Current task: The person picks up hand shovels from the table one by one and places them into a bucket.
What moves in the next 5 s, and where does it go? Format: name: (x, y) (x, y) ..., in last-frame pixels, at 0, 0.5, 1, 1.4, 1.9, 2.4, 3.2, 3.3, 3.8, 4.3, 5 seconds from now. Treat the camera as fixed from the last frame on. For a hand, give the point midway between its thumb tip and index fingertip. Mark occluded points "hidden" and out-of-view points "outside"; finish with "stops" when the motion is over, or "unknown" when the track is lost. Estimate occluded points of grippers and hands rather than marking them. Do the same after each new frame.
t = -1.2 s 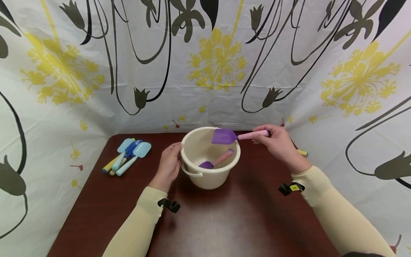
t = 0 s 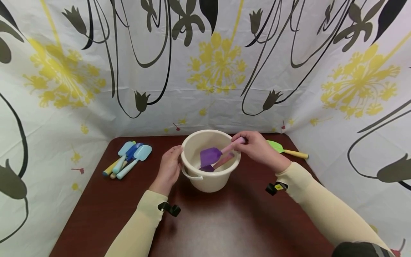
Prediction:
purple shovel with pink handle: (223, 151) (217, 159) (214, 162) (214, 166) (214, 168) stops
right hand: (235, 144) (230, 149) (223, 154) (219, 159) (219, 164) (220, 164) (220, 168) (220, 168) (220, 169) (219, 166) (224, 153)

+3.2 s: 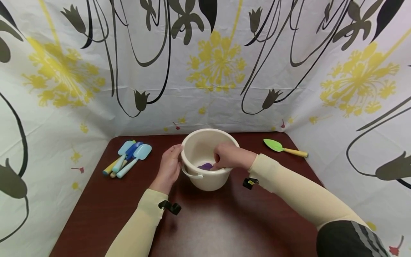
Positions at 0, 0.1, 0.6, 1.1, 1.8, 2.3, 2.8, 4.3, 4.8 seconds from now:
right hand: (220, 167) (220, 167) (220, 168) (219, 165) (223, 152) (244, 139) (268, 140) (303, 155) (303, 157)

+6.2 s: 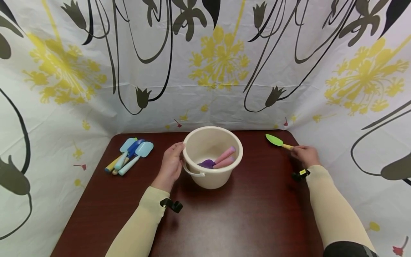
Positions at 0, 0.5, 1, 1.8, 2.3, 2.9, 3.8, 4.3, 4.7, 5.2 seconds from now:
green trowel with yellow handle: (286, 146) (283, 146) (279, 142) (270, 131) (260, 125) (247, 128) (231, 139) (225, 145) (221, 148) (219, 152)
right hand: (296, 148) (295, 145) (293, 140) (286, 129) (278, 122) (265, 124) (246, 130) (238, 134) (232, 135) (227, 134)

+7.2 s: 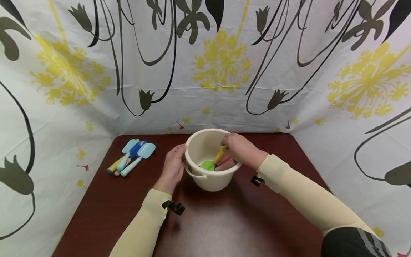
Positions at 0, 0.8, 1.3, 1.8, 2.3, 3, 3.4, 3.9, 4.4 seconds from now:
left hand: (192, 145) (192, 145) (192, 145) (192, 145) (192, 145) (191, 145) (186, 148) (144, 158) (134, 166)
right hand: (226, 149) (237, 134) (245, 140) (243, 142) stops

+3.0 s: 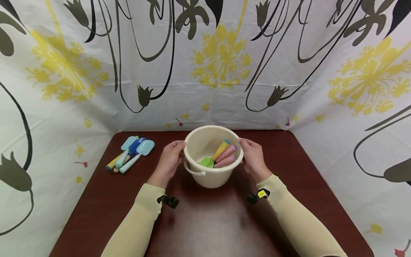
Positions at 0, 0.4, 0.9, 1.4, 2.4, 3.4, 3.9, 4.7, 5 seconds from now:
light blue shovel: (138, 156) (138, 156) (138, 156) (138, 156) (139, 157) (144, 155) (145, 154) (148, 140) (150, 135)
left hand: (190, 142) (185, 145) (143, 155) (133, 164) (134, 168) (132, 155) (132, 152) (130, 138) (132, 134)

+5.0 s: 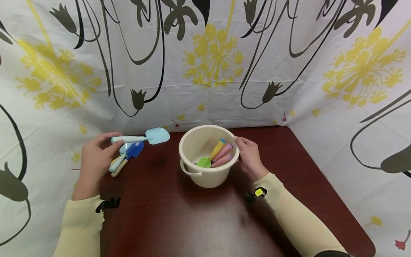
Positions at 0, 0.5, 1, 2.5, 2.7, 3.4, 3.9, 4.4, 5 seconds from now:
light blue shovel: (142, 138) (153, 132) (165, 131) (197, 140) (200, 141) (203, 145) (203, 146) (206, 150) (206, 152)
left hand: (126, 138) (135, 130) (149, 127) (192, 133) (195, 134) (201, 138) (201, 137) (203, 142) (204, 146)

